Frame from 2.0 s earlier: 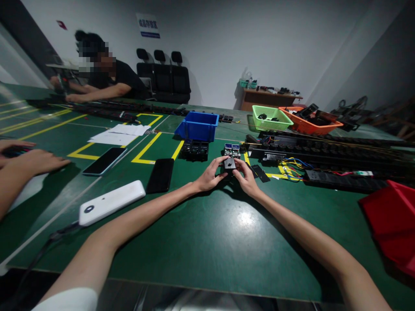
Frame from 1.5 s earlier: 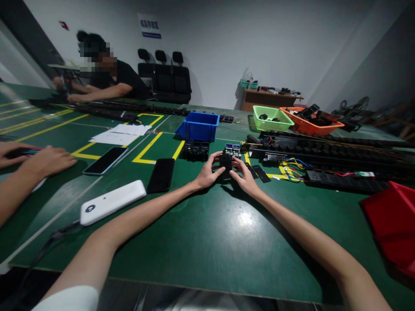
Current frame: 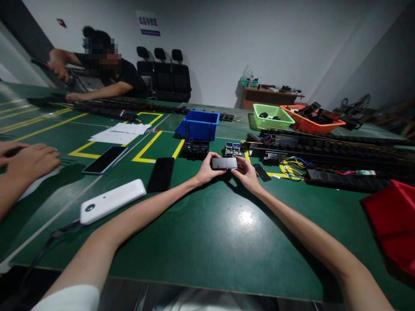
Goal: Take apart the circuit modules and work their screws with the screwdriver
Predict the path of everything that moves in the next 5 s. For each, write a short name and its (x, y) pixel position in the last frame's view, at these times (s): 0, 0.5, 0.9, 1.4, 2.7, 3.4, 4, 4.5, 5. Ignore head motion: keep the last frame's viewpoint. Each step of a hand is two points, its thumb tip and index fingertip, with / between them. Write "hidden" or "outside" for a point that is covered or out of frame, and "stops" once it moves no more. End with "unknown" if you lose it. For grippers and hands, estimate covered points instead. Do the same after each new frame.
black circuit module: (224, 163) (224, 164) (216, 158) (214, 157) (210, 160) stops
left hand: (226, 171)/(220, 158) (228, 172)/(224, 161) (220, 162)/(213, 156) (220, 163)/(212, 151) (218, 163)/(212, 149) stops
right hand: (232, 170)/(235, 157) (233, 169)/(235, 156) (240, 169)/(238, 161) (240, 171)/(240, 169) (242, 172)/(241, 169) (244, 163)/(243, 167) (243, 165)/(244, 162) (241, 167)/(244, 160) (241, 168)/(244, 162)

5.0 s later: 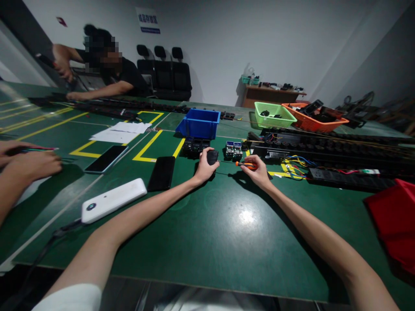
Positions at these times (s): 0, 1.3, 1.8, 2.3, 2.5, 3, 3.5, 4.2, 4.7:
black circuit module: (212, 157) (212, 157) (212, 157) (212, 157) (212, 157) (215, 159) (223, 165) (234, 164) (233, 164)
right hand: (242, 167)/(245, 160) (242, 166)/(244, 163) (242, 168)/(242, 165) (240, 169)/(237, 166) (242, 169)/(239, 165) (237, 174)/(236, 171) (233, 172)/(232, 161) (235, 172)/(241, 156) (239, 171)/(238, 157)

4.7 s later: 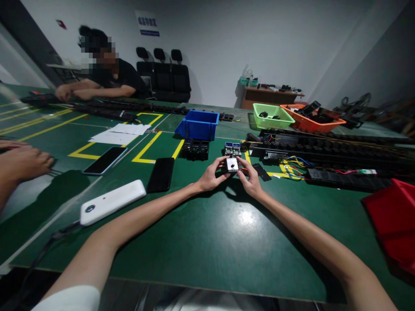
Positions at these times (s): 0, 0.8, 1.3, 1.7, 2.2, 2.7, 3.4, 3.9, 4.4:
black circuit module: (231, 165) (232, 166) (232, 167) (231, 165) (229, 165) (228, 165) (227, 165) (225, 164) (222, 162)
left hand: (230, 176)/(230, 158) (230, 177)/(230, 160) (230, 177)/(230, 161) (230, 176)/(230, 159) (230, 176)/(230, 160) (230, 174)/(229, 158) (232, 178)/(230, 159) (230, 173)/(228, 160) (225, 167)/(220, 157)

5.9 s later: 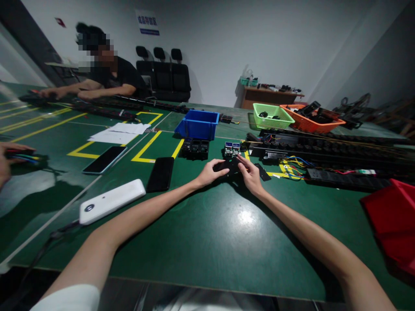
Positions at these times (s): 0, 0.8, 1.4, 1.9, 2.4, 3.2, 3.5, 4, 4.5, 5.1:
black circuit module: (226, 167) (218, 161) (224, 164) (227, 166) (222, 162) (214, 159) stops
orange-handled screwdriver: hidden hidden hidden hidden (235, 169) (236, 169) (240, 167) stops
left hand: (229, 171)/(227, 162) (223, 163)/(222, 156) (224, 165)/(222, 159) (226, 170)/(227, 160) (225, 172)/(222, 152) (224, 167)/(214, 151) (224, 168)/(214, 152) (223, 168)/(215, 153) stops
right hand: (240, 164)/(238, 155) (229, 174)/(228, 167) (237, 167)/(239, 159) (239, 164)/(236, 159) (235, 168)/(233, 156) (243, 174)/(245, 170) (243, 170)/(243, 167) (250, 164)/(250, 164) stops

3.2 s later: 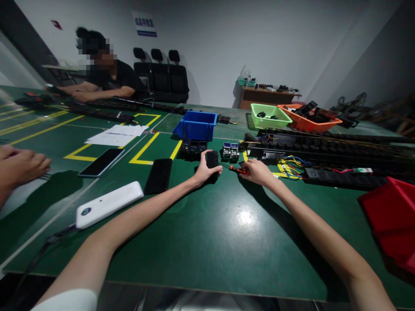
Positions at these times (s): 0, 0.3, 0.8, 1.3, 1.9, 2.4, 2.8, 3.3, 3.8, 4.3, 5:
orange-handled screwdriver: (234, 169) (238, 168) stops
right hand: (242, 174)/(244, 170) (241, 170)/(241, 168) (248, 164)/(248, 164) (249, 165)/(249, 166) (249, 165)/(248, 166) (249, 163)/(250, 162) (247, 163)/(247, 164) (246, 167)/(248, 164) (247, 165)/(248, 165) stops

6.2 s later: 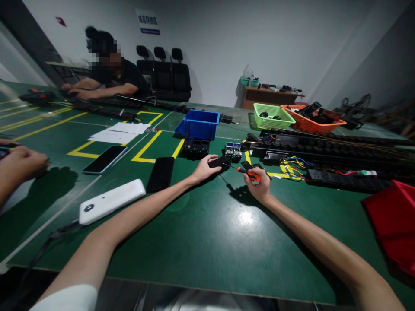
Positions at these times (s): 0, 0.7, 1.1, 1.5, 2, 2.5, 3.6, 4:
right hand: (245, 176)/(249, 173) (237, 185)/(239, 180) (244, 180)/(244, 175) (244, 180)/(242, 176) (252, 168)/(250, 167) (255, 165)/(252, 166) (250, 166)/(251, 162) (252, 163)/(252, 164)

